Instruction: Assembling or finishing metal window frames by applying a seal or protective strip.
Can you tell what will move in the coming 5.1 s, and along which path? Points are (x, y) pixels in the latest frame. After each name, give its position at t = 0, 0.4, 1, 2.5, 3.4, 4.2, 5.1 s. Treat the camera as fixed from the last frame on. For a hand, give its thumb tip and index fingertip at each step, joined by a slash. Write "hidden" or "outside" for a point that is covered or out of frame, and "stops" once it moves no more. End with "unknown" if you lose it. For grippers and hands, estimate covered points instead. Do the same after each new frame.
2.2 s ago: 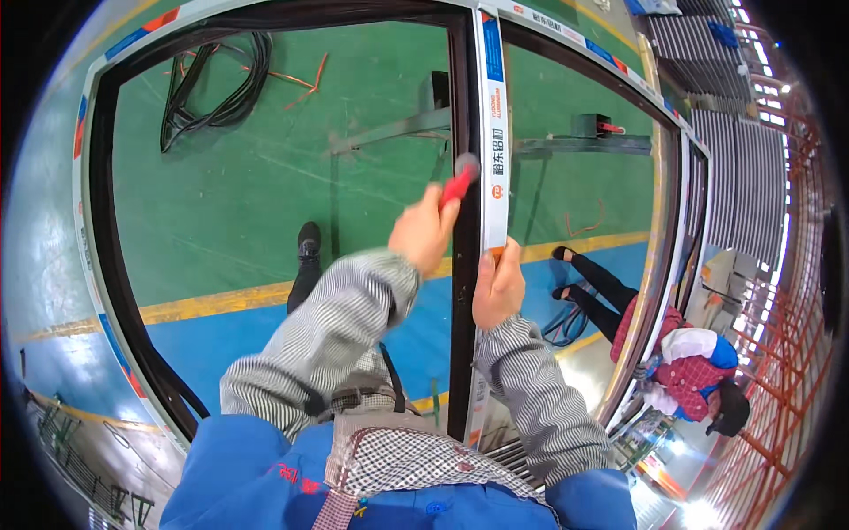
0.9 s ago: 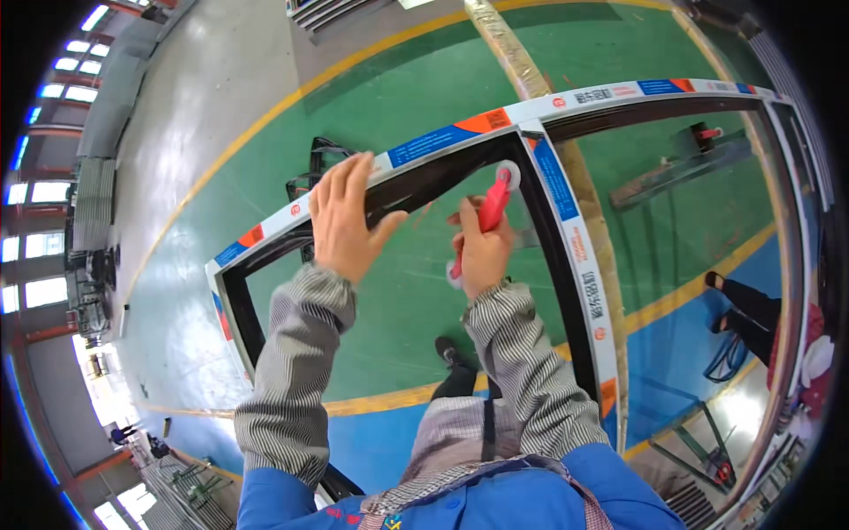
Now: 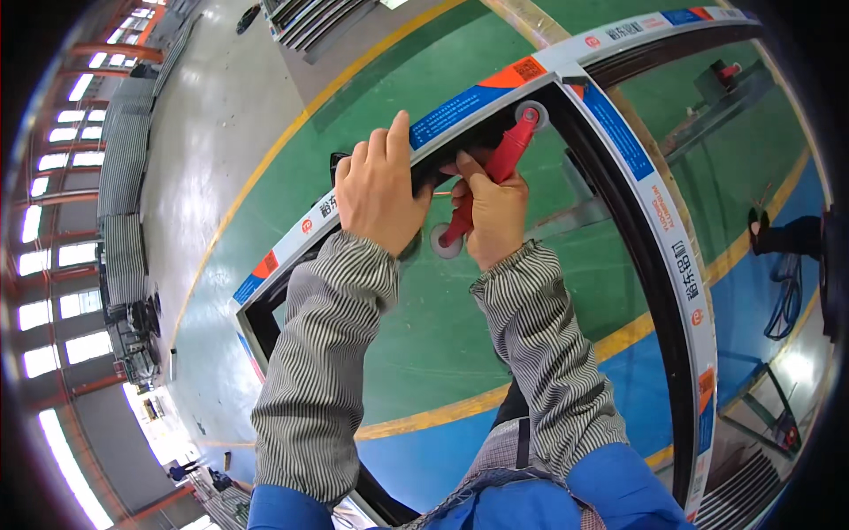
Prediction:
red double-wheel seal roller: (491, 178) (491, 211) (472, 165) (386, 263) (403, 237) (402, 232) (356, 285)
left hand: (423, 178)/(404, 119) (422, 168)/(403, 123) (404, 153)/(379, 124) (335, 272)/(290, 219) (347, 225)/(318, 208) (355, 229)/(327, 188) (347, 214)/(318, 194)
right hand: (465, 154)/(467, 153) (507, 174)/(493, 181) (496, 127)/(488, 130) (359, 258)/(370, 250) (379, 211)/(389, 205) (375, 207)/(379, 205) (375, 235)/(379, 223)

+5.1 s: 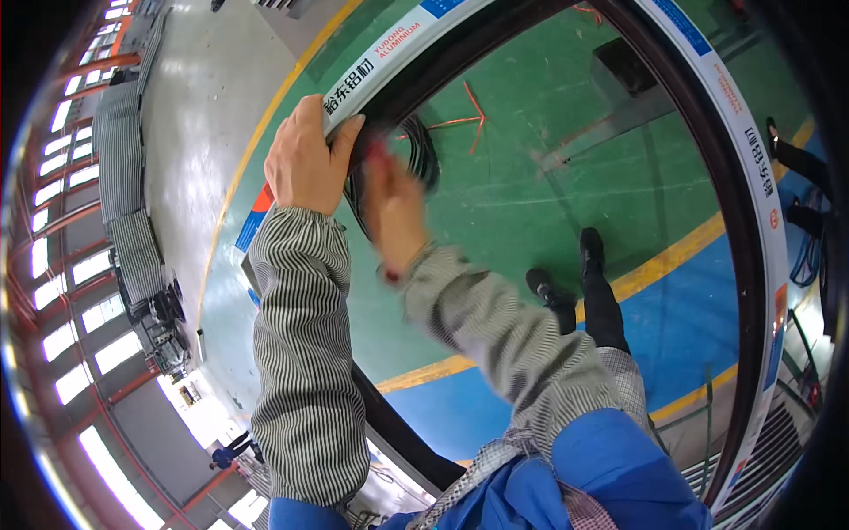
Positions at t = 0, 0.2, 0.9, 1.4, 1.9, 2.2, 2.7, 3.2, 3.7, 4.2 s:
red double-wheel seal roller: (382, 201) (525, 91) (331, 272) (369, 242) (422, 178) (538, 70) (527, 200) (424, 186) (354, 233) (384, 267)
left hand: (365, 115)/(328, 99) (369, 111)/(331, 94) (288, 214)/(267, 190) (289, 216)/(269, 189) (292, 217)/(274, 189) (291, 220)/(268, 188) (298, 220)/(258, 201) (405, 181)/(412, 169) (328, 221)/(334, 210) (362, 257)/(370, 247)
right hand: (401, 138)/(404, 127) (531, 35)/(507, 65) (323, 228)/(328, 236) (347, 188)/(354, 212) (425, 103)/(415, 137) (542, 3)/(532, 37) (496, 116)/(496, 154) outside outside (404, 163)/(362, 114)

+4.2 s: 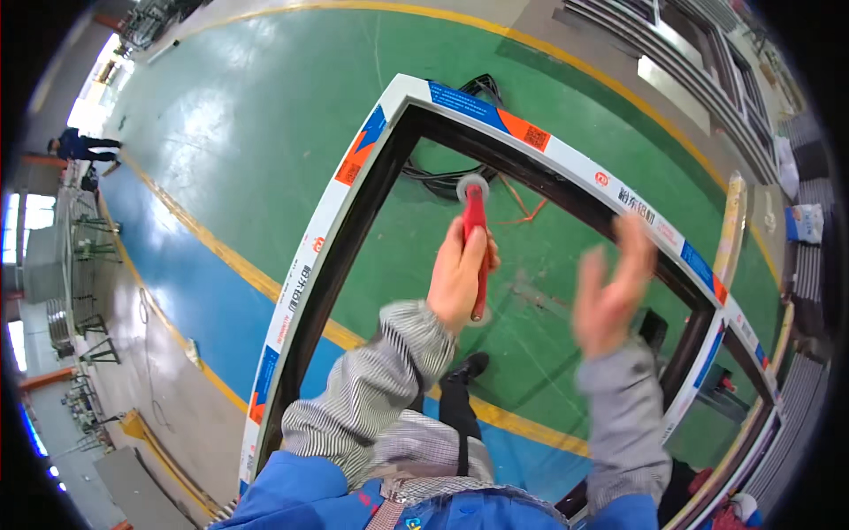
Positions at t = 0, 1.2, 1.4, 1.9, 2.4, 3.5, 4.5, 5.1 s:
red double-wheel seal roller: (475, 248) (376, 251) (384, 222) (386, 234) (341, 310) (357, 253) (332, 315) (339, 332)
left hand: (476, 224)/(484, 225) (381, 138)/(363, 93) (385, 137)/(366, 97) (388, 134)/(370, 103) (308, 221)/(311, 193) (361, 177)/(346, 115) (355, 173)/(342, 113) (346, 139)/(358, 126)
right hand: (597, 250)/(626, 211) (378, 225)/(374, 233) (387, 209)/(383, 220) (380, 228)/(377, 235) (333, 306)/(342, 306) (349, 258)/(356, 261) (327, 312)/(328, 306) (327, 326)/(336, 330)

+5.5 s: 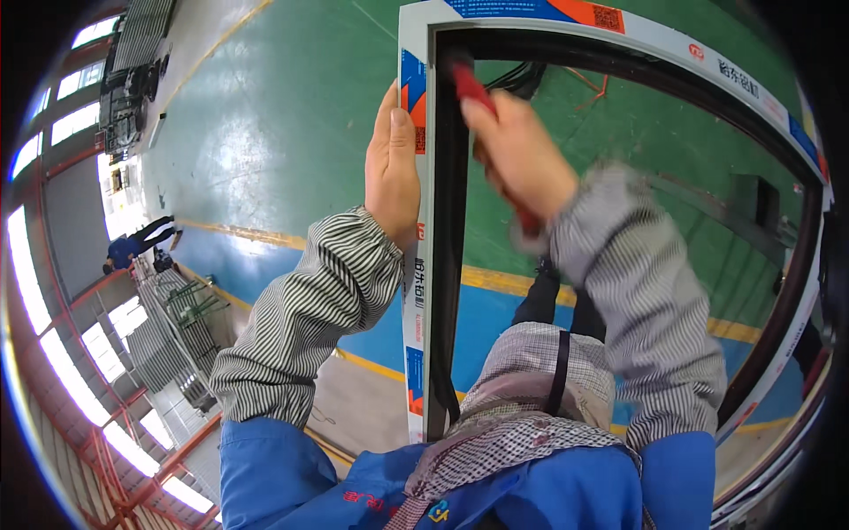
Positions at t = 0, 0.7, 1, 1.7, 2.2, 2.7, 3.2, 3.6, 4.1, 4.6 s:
red double-wheel seal roller: (494, 146) (491, 389) (500, 401) (447, 416) (444, 419) (444, 416) (440, 414) (443, 421) (451, 436) (440, 439)
left hand: (394, 109)/(410, 86) (357, 291)/(363, 255) (403, 427)/(389, 406) (430, 441)/(400, 429) (423, 438)/(402, 429) (422, 435)/(403, 428) (421, 436)/(402, 428) (428, 433)/(396, 428) (422, 430)/(390, 421) (411, 396)/(380, 383)
right hand: (463, 120)/(473, 142) (476, 388)/(479, 383) (479, 399)/(484, 393) (432, 420)/(435, 412) (429, 424)/(432, 415) (429, 423)/(431, 415) (425, 420)/(428, 413) (428, 428)/(427, 418) (438, 435)/(441, 432) (430, 432)/(434, 428)

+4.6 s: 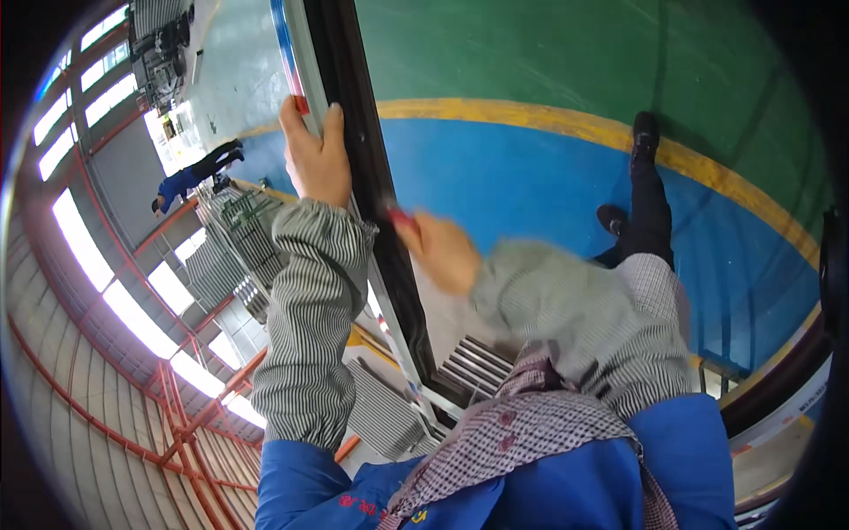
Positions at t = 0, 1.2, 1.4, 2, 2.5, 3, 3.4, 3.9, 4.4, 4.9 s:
red double-wheel seal roller: (415, 238) (386, 161) (392, 115) (393, 73) outside (424, 114) (441, 257) (431, 223) (471, 292) (447, 295)
left hand: (335, 111)/(296, 99) (289, 117)/(303, 98) (296, 113)/(307, 92) (312, 119)/(309, 100) (345, 120)/(307, 106) (355, 153)/(307, 129) (399, 284)/(362, 268) (396, 277)/(361, 265) (403, 288)/(364, 275) (409, 292)/(369, 270)
right hand: (393, 215)/(409, 220) (369, 162)/(391, 161) (356, 80)/(377, 90) (347, 42)/(370, 60) outside (374, 103)/(389, 120) (413, 236)/(429, 239) (404, 201)/(413, 211) (447, 287)/(461, 287) (424, 287)/(442, 287)

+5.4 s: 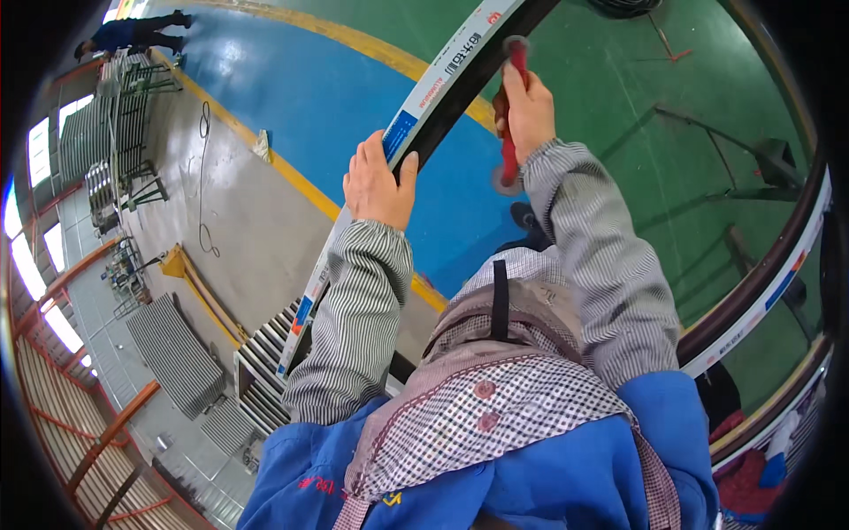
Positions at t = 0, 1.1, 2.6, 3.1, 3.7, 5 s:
red double-wheel seal roller: (511, 113) (502, 187) (554, 187) (398, 196) (377, 207) (425, 247)
left hand: (409, 156)/(374, 130) (430, 119)/(402, 99) (424, 128)/(400, 109) (398, 192)/(411, 184) (376, 198)/(381, 203) (414, 248)/(416, 240)
right hand: (503, 68)/(502, 87) (486, 154)/(492, 163) (539, 148)/(536, 158) (358, 173)/(349, 166) (377, 181)/(343, 175) (373, 189)/(330, 190)

